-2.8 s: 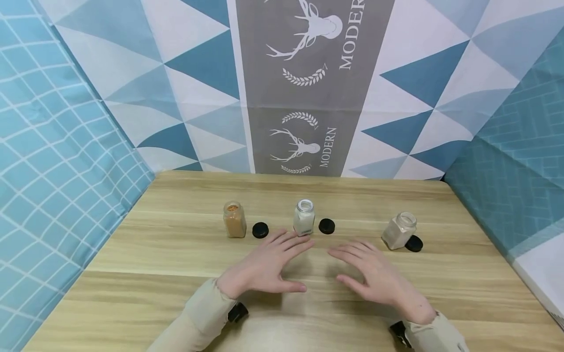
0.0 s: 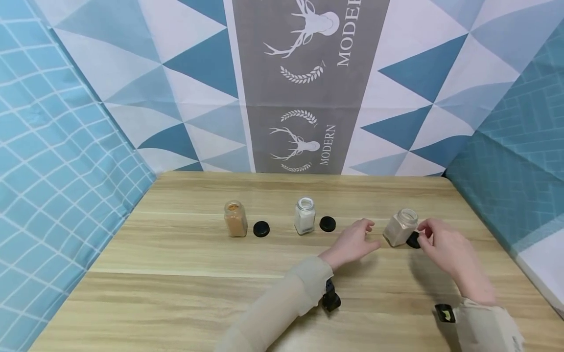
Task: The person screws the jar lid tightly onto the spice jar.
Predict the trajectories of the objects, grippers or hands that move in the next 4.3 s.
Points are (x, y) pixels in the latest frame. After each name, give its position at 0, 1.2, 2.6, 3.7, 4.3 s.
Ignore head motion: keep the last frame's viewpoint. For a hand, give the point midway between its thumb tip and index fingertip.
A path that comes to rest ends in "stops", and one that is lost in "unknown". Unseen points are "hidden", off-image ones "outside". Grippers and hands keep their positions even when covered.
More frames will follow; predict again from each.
black jar lid: (413, 240) (415, 236) (421, 229) (410, 210) (408, 213)
left hand: (376, 235) (389, 230) (394, 234) stops
right hand: (420, 234) (407, 232) (415, 229) (404, 210) (403, 215)

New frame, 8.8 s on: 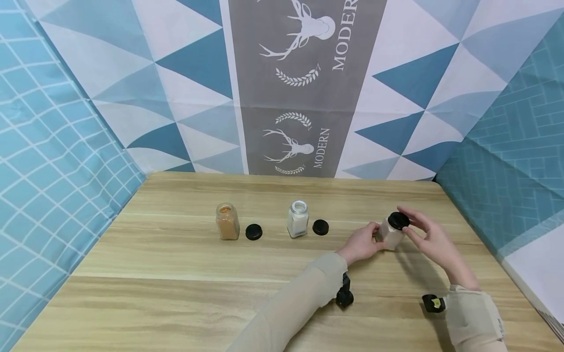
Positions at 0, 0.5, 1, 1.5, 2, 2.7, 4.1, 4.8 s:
left hand: (383, 238) (383, 237) (383, 238) (380, 237) (379, 239) (368, 241) (311, 244) (286, 230)
right hand: (398, 220) (397, 220) (398, 222) (396, 221) (393, 215) (375, 211) (331, 218) (320, 221)

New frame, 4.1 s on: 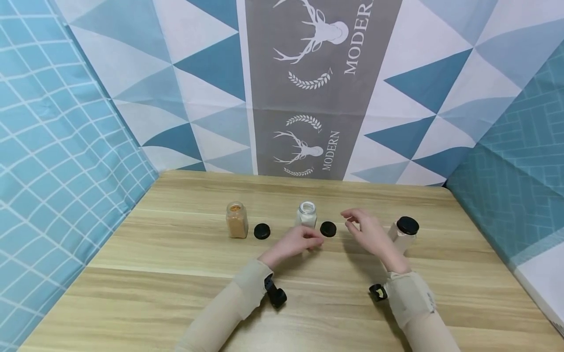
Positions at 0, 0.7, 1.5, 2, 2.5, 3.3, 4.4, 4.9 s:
black jar lid: (328, 229) (328, 229) (329, 229) (331, 229) (331, 221) (324, 204) (312, 207) (312, 207)
left hand: (319, 244) (294, 230) (300, 227) stops
right hand: (340, 219) (328, 223) (324, 230) (326, 228) (326, 220) (320, 203) (306, 207) (307, 209)

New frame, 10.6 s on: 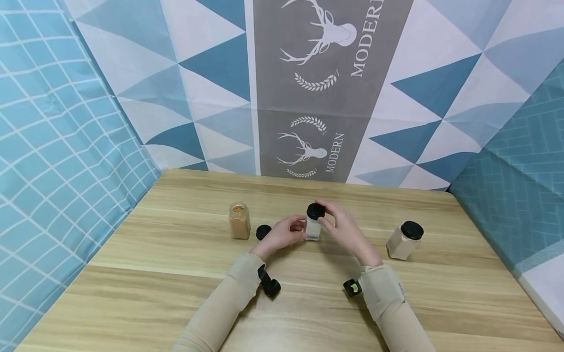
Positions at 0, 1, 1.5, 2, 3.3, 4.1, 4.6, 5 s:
left hand: (303, 227) (304, 228) (305, 228) (306, 230) (288, 238) (255, 253) (231, 243) (224, 226)
right hand: (313, 210) (315, 209) (316, 210) (317, 212) (301, 208) (275, 214) (255, 225) (250, 228)

